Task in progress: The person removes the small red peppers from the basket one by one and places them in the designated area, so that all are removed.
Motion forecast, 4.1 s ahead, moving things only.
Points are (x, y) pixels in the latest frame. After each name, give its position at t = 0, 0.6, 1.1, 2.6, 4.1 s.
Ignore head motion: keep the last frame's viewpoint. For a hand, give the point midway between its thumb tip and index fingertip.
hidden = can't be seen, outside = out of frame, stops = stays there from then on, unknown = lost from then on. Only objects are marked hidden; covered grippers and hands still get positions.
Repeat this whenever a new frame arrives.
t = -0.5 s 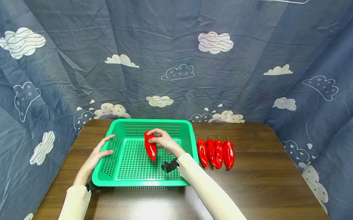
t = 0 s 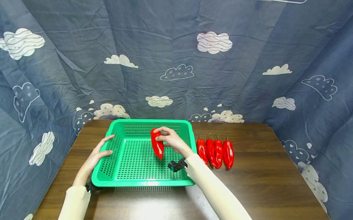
small red pepper: (158, 144) (167, 142) (174, 142) (193, 140) (213, 144)
right hand: (160, 135) (170, 133) (177, 133) (198, 131) (218, 135)

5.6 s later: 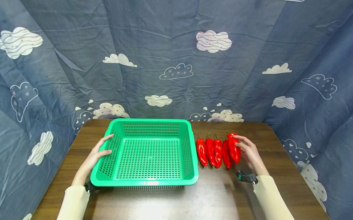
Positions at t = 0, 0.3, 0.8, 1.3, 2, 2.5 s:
small red pepper: (234, 148) (237, 149) (240, 152) (240, 153) (237, 154) (237, 154)
right hand: (238, 139) (241, 140) (244, 142) (243, 144) (242, 144) (245, 143)

